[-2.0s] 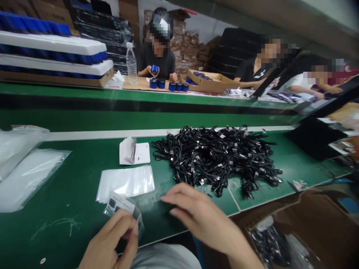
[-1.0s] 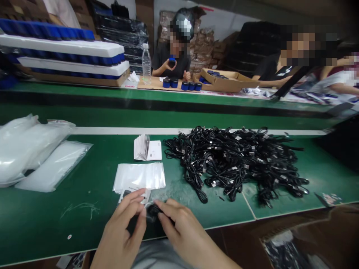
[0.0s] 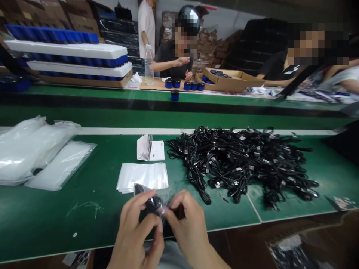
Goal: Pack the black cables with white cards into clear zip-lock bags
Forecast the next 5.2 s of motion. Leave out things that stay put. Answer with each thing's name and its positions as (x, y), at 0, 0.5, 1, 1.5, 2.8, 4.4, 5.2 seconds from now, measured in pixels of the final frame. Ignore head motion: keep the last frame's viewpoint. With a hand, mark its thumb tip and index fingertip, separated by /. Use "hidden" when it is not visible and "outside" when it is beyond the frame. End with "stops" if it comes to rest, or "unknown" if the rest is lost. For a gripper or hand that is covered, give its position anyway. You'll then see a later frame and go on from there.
clear zip-lock bag with white card: (149, 202) (151, 216) (152, 211) (152, 212) (155, 211) hidden hidden
coiled black cable: (151, 201) (147, 217) (150, 213) (148, 216) (154, 211) hidden hidden
clear zip-lock bag: hidden hidden hidden hidden (140, 175) (134, 181) (124, 213)
left hand: (155, 224)/(161, 227) (156, 219)/(154, 210) (145, 198)/(146, 201) (143, 193)/(145, 204) (145, 201)/(149, 206) (77, 253)/(113, 224) (144, 239)/(144, 251)
right hand: (165, 205)/(167, 206) (163, 211)/(158, 203) (169, 194)/(167, 202) (167, 192)/(167, 202) (167, 198)/(163, 205) (148, 197)/(132, 195) (149, 205)/(152, 192)

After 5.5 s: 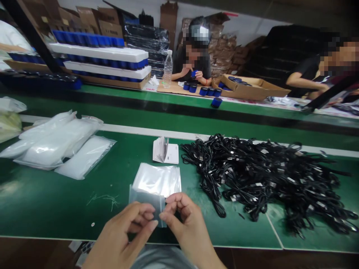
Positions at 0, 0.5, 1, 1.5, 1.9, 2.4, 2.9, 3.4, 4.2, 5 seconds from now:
clear zip-lock bag: (147, 205) (156, 207) (157, 216) (148, 207) (149, 207) (149, 203) (140, 170) (140, 170) (155, 171) (159, 195)
white printed card: hidden hidden hidden hidden (170, 152) (169, 152) (150, 208) (156, 202) (166, 208) (161, 194)
left hand: (158, 224)/(158, 215) (161, 213)/(162, 228) (159, 216)/(163, 227) (160, 218)/(156, 235) (150, 213)/(147, 227) (152, 207)/(148, 222) (136, 177)/(140, 186) (136, 180)/(139, 186) (157, 193)/(152, 207) (162, 206)/(165, 211)
right hand: (162, 214)/(166, 204) (156, 220)/(159, 217) (162, 222)/(160, 234) (168, 225)/(159, 223) (171, 193)/(170, 204) (168, 149)/(168, 155) (165, 207)/(163, 219) (147, 209)/(146, 215) (177, 215)/(169, 199) (179, 200)/(171, 197)

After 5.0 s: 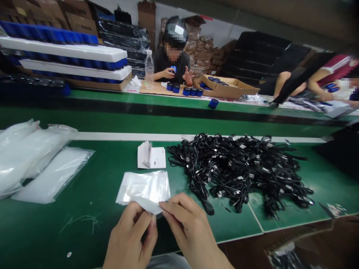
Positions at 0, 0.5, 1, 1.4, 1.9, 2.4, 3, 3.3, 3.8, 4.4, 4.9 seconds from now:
clear zip-lock bag: (146, 207) (156, 214) (141, 219) (142, 216) (140, 218) (136, 219) (141, 222) (144, 219) (162, 231) (157, 230) (160, 229)
white printed card: (148, 205) (153, 211) (136, 217) (138, 214) (137, 215) (133, 216) (137, 220) (142, 218) (148, 226) (157, 236) (161, 235)
coiled black cable: hidden hidden hidden (192, 165) (182, 189) (157, 227) (159, 228) (152, 224) (160, 229) (155, 229) (159, 231)
left hand: (150, 218)/(154, 223) (151, 232)/(159, 237) (152, 229)/(154, 241) (154, 223)/(151, 238) (151, 222)/(151, 236) (148, 233)/(153, 237) (147, 240)/(153, 244) (150, 245)/(158, 250) (164, 253)/(160, 219) (158, 220)/(154, 225) (150, 216)/(154, 217)
right hand: (167, 209)/(158, 206) (165, 210)/(158, 206) (176, 202)/(173, 210) (199, 168)/(187, 159) (183, 193)/(178, 199) (165, 228)/(158, 237) (156, 238)/(152, 232) (165, 227)/(159, 238) (164, 225)/(172, 238) (172, 218)/(171, 226) (175, 213)/(176, 222)

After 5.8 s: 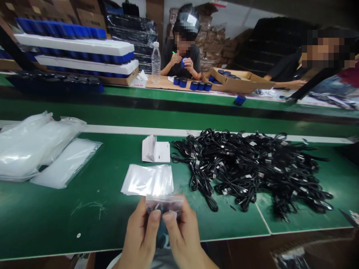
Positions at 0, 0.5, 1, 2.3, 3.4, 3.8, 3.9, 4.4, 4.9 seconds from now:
clear zip-lock bag: (164, 213) (161, 221) (164, 229) hidden hidden hidden hidden hidden hidden
coiled black cable: (162, 217) (160, 222) (163, 229) hidden hidden hidden hidden hidden hidden
clear zip-lock bag: hidden hidden (148, 181) (148, 181) (121, 210) (122, 205) (122, 212) (145, 223) (142, 214)
left hand: (158, 206)/(161, 207) (158, 206)/(166, 208) (159, 210)/(162, 215) outside/(99, 265) outside/(95, 267) (118, 238)/(129, 231) (127, 235)/(133, 224) (151, 234)/(155, 228) (156, 232)/(160, 218)
right hand: (166, 208)/(164, 209) (174, 206)/(169, 215) (173, 212)/(172, 222) (162, 194)/(155, 194) (115, 230)/(114, 242) (125, 238)/(121, 237) (134, 238)/(133, 218) (162, 230)/(154, 222) (157, 225)/(155, 210)

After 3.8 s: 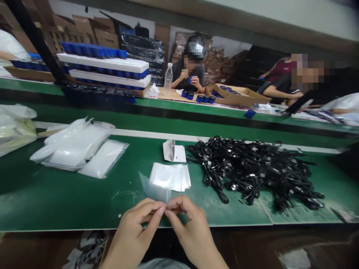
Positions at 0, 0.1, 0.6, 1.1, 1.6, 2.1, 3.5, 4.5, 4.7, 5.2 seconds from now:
clear zip-lock bag: (155, 191) (155, 198) (171, 210) (168, 202) (171, 199) (170, 199) (177, 202) (174, 199) (166, 204) (160, 202)
left hand: (162, 210)/(167, 208) (167, 209)/(168, 204) (180, 214)/(182, 211) (185, 211)/(185, 204) unknown
right hand: (168, 210)/(166, 208) (174, 211)/(170, 198) (189, 211)/(182, 206) (184, 207)/(182, 196) (186, 208)/(182, 190) (189, 205)/(185, 191) (186, 211)/(182, 220) (191, 212)/(184, 200) (190, 212)/(180, 209) (186, 209)/(183, 218)

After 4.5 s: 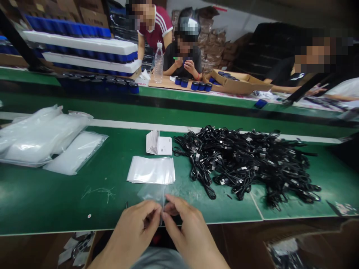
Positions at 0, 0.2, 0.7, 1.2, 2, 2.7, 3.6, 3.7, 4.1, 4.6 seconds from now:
clear zip-lock bag: (153, 197) (143, 202) (137, 200) (145, 197) (134, 191) (121, 171) (138, 182) (139, 181) (138, 194) (144, 202)
white printed card: hidden hidden hidden (162, 146) (164, 144) (143, 208) (153, 209) (154, 208) (156, 205) (149, 202)
left hand: (160, 210)/(155, 225) (163, 210)/(161, 225) (156, 205)/(150, 223) (144, 208)/(140, 223) (141, 196)/(139, 210) (124, 179)/(129, 187) (137, 192)/(138, 205) (137, 192)/(139, 206) (148, 203)/(150, 213) (149, 219)/(152, 228)
right hand: (167, 212)/(161, 198) (167, 211)/(156, 208) (163, 208)/(159, 218) (166, 199)/(166, 208) (168, 142)/(167, 147) (134, 227)/(142, 202) (161, 215)/(153, 220) (163, 215)/(155, 220) (163, 211)/(159, 223) (163, 216)/(162, 221)

